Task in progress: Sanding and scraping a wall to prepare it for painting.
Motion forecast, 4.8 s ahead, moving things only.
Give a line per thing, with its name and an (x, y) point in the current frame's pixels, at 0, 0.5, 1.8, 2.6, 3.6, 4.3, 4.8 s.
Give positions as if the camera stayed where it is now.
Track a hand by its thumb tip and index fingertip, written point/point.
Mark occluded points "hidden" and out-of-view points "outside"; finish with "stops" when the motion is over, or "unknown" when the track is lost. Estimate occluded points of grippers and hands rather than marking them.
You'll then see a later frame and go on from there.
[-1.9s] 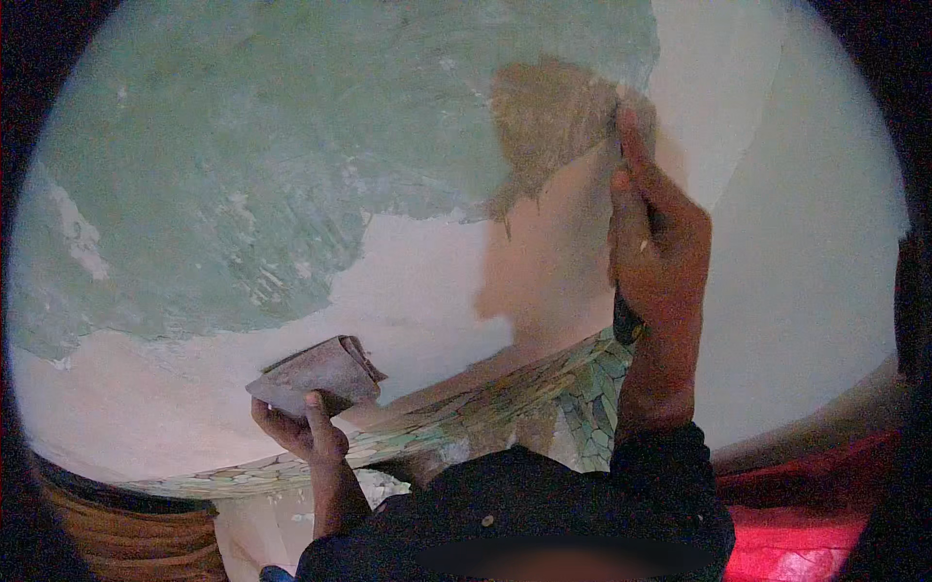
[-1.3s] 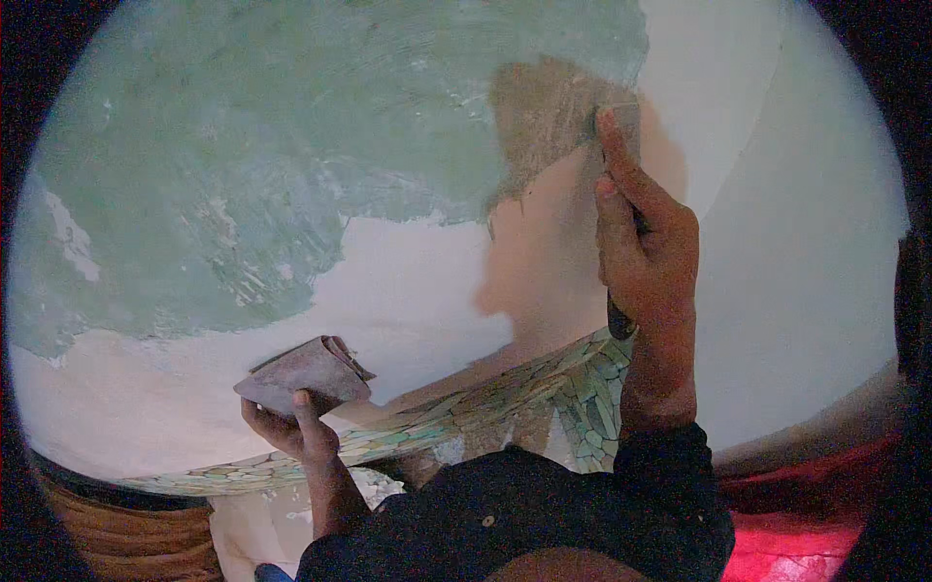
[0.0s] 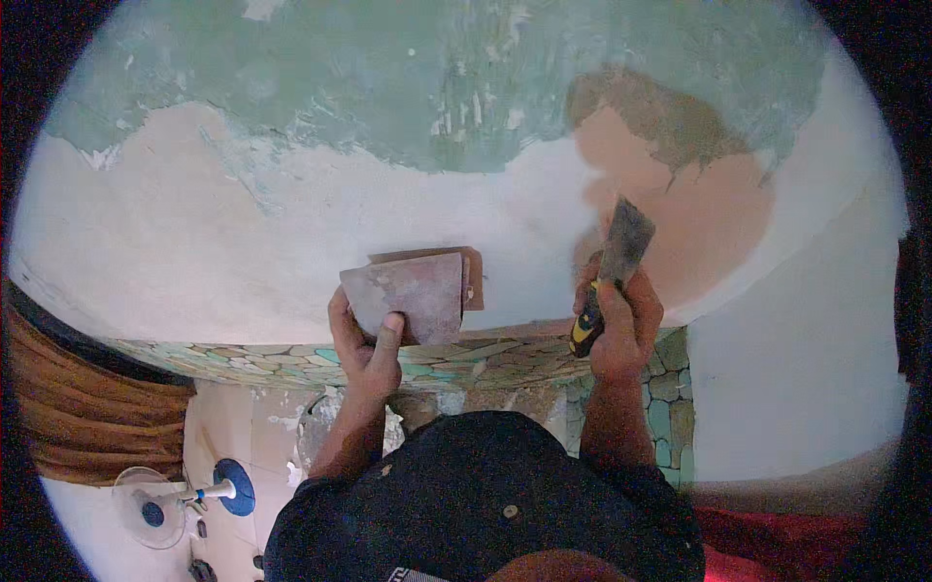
putty knife with black and yellow handle: (612, 271) (573, 285) (620, 289) (588, 232) (611, 222) (613, 243) (612, 234)
folded sandpaper: (408, 297) (367, 300) (440, 292) (391, 288) (342, 264) (335, 258) (334, 257)
left hand: (395, 318)/(352, 279) (350, 322)/(313, 287) (421, 318)/(389, 284) (372, 313)/(345, 283) (322, 288)/(300, 259) (311, 283)/(284, 251) (308, 277)/(288, 252)
right hand: (611, 278)/(603, 247) (587, 286)/(565, 264) (600, 298)/(627, 251) (583, 253)/(602, 182) (597, 226)/(617, 158) (601, 230)/(615, 173) (596, 231)/(607, 175)

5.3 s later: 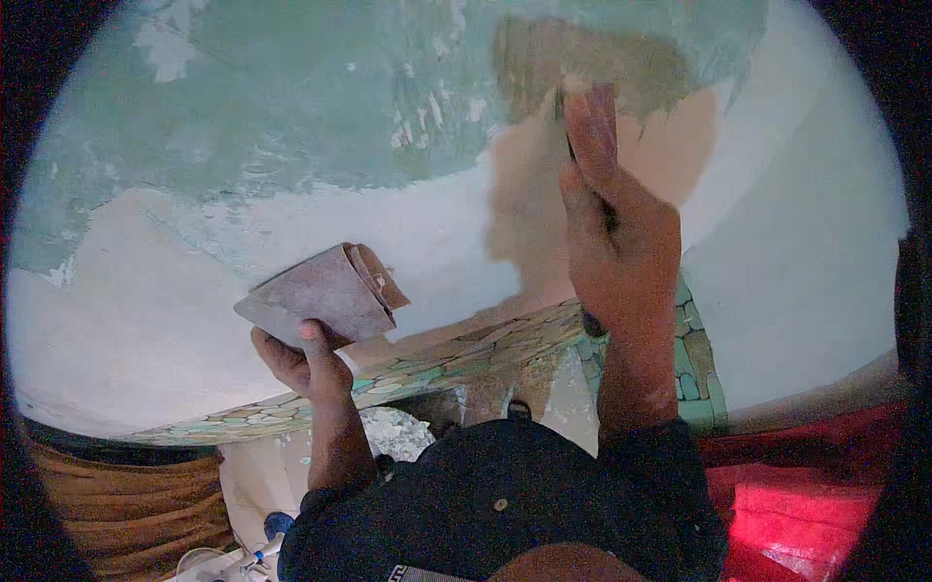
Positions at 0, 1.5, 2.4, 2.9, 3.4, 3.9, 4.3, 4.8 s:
putty knife with black and yellow handle: (594, 189) (583, 165) (443, 299) (437, 268) (482, 259) (484, 294) (368, 293) (384, 324)
folded sandpaper: (323, 297) (324, 293) (514, 234) (508, 249) (519, 224) (547, 199) (658, 103) hidden
left hand: (305, 328)/(274, 306) (309, 320)/(280, 301) (479, 382)/(437, 267) (475, 345)/(444, 279) (490, 360)/(485, 269) (488, 377)/(483, 319) (412, 341)/(396, 300) (408, 355)/(402, 327)
right hand: (572, 185)/(566, 122) (564, 153)/(559, 78) (480, 296)/(469, 220) (484, 369)/(476, 301) (499, 275)/(494, 221) (563, 273)/(555, 232) (622, 142)/(655, 78) unknown

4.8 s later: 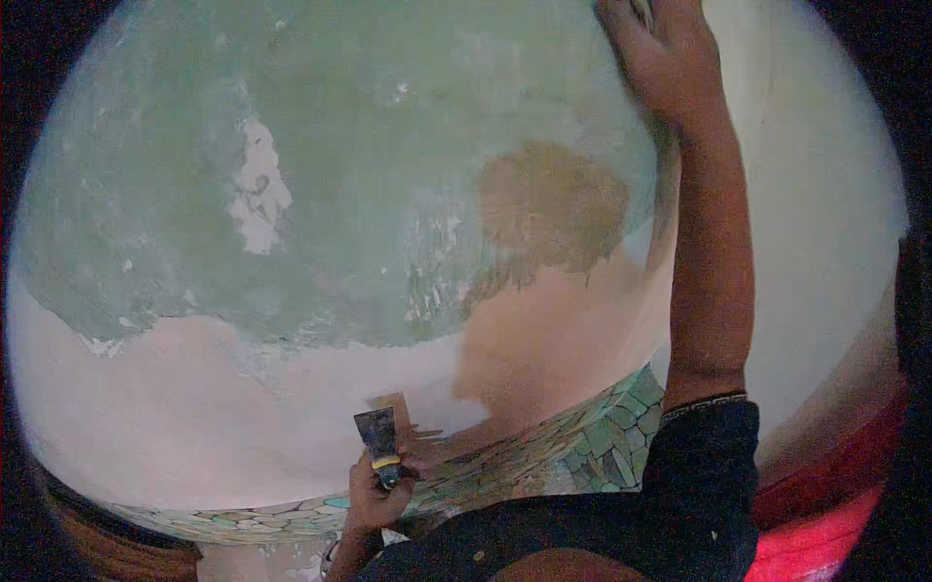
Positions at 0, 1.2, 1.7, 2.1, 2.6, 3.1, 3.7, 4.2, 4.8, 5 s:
putty knife with black and yellow handle: (382, 448) (395, 444) (397, 448) (373, 432) (343, 439) (339, 437) (339, 435) (334, 439) (328, 447) (332, 447)
folded sandpaper: (641, 12) (611, 46) (613, 172) (611, 200) (609, 228) (614, 234) (618, 240) (608, 213) (590, 169) (601, 155)
left hand: (404, 475)/(397, 451) (421, 477)/(416, 448) (427, 481)/(408, 450) (410, 455)/(399, 440) (365, 463)/(370, 442) (348, 458)/(358, 437) (353, 458)/(362, 435) (351, 456)/(359, 435) (342, 465)/(351, 447) (346, 467)/(355, 446)
right hand: outside (619, 39)/outside (556, 229)/(592, 137) unknown

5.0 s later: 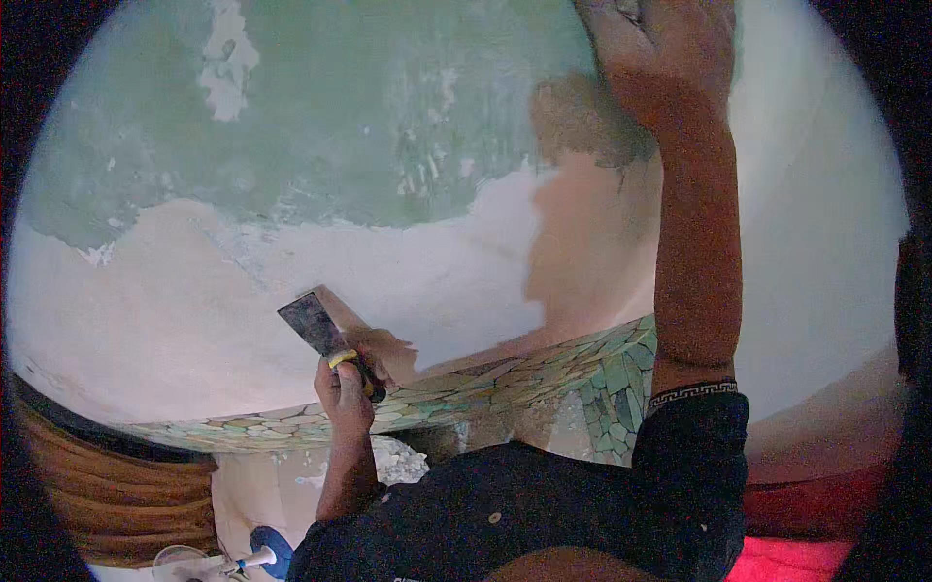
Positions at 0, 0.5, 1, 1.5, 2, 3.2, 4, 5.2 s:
putty knife with black and yellow handle: (331, 345) (326, 354) (327, 356) (327, 377) (339, 369) (344, 368) (355, 366) (244, 313)
folded sandpaper: (629, 9) (559, 138) (482, 50) (450, 216) (337, 154) (442, 222) (413, 221) (407, 187)
left hand: (343, 366)/(357, 345) (336, 378)/(353, 357) (335, 379)/(352, 359) (334, 399)/(354, 381) (346, 392)/(367, 377) (348, 392)/(373, 379) (357, 386)/(382, 374) (242, 346)/(277, 324)

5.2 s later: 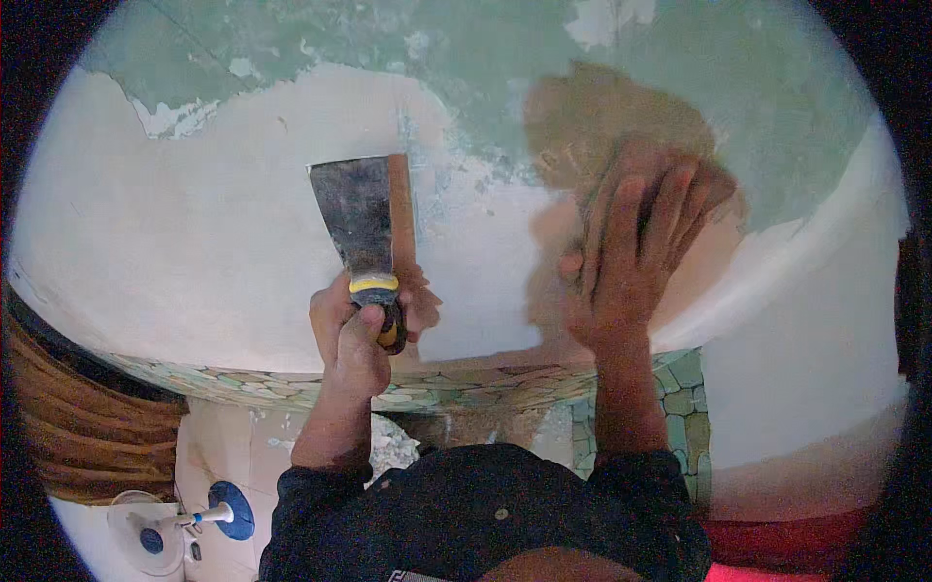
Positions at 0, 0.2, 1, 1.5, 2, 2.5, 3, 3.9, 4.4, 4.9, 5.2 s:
putty knife with black and yellow handle: (367, 255) (376, 248) (369, 251) (364, 246) (371, 258) (350, 257) (367, 246) (368, 255) (363, 258) (373, 258) (392, 280)
folded sandpaper: (651, 201) (729, 83) (701, 128) (655, 192) (681, 138) (648, 176) (700, 93) (713, 88) (640, 204) (699, 100) (629, 212)
left hand: (369, 297)/(395, 278) (381, 293)/(408, 278) (378, 301)/(398, 282) (372, 300)/(388, 272) (380, 310)/(401, 285) (361, 308)/(377, 280) (376, 298)/(394, 270) (377, 306)/(391, 274) (371, 305)/(390, 279) (378, 297)/(396, 276) (392, 319)/(408, 293)
right hand: (569, 248)/(636, 168) (616, 101)/outside (605, 144)/(663, 63) (579, 239)/(630, 169) (592, 180)/(685, 101) (568, 228)/(615, 148) unknown

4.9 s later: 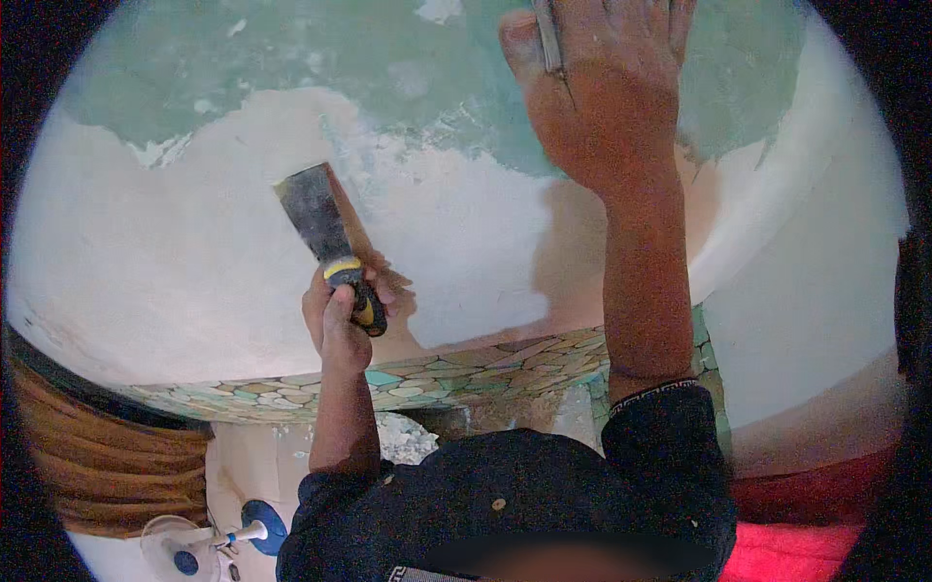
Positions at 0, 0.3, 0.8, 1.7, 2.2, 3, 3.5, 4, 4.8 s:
putty knife with black and yellow handle: (333, 250) (355, 268) (448, 304) (448, 310) (415, 332) (507, 298) (533, 265) (562, 154) (546, 100)
folded sandpaper: (561, 29) (559, 162) (523, 286) (509, 298) (457, 303) (442, 286) (405, 280) (320, 263) (299, 245)
left hand: (338, 281)/(360, 265) (357, 302)/(375, 280) (448, 346)/(450, 285) (463, 351)/(474, 323) (425, 375)/(438, 341) (439, 326)/(435, 306) (404, 313)/(398, 289) (327, 298)/(316, 269) (298, 275)/(288, 250)
right hand: (525, 15)/outside (501, 212)/(511, 145) (544, 351)/(545, 291) (532, 346)/(577, 309) (433, 389)/(441, 326) (506, 335)/(512, 269) (525, 299)/(538, 237) (551, 134)/(556, 44) (528, 74)/outside

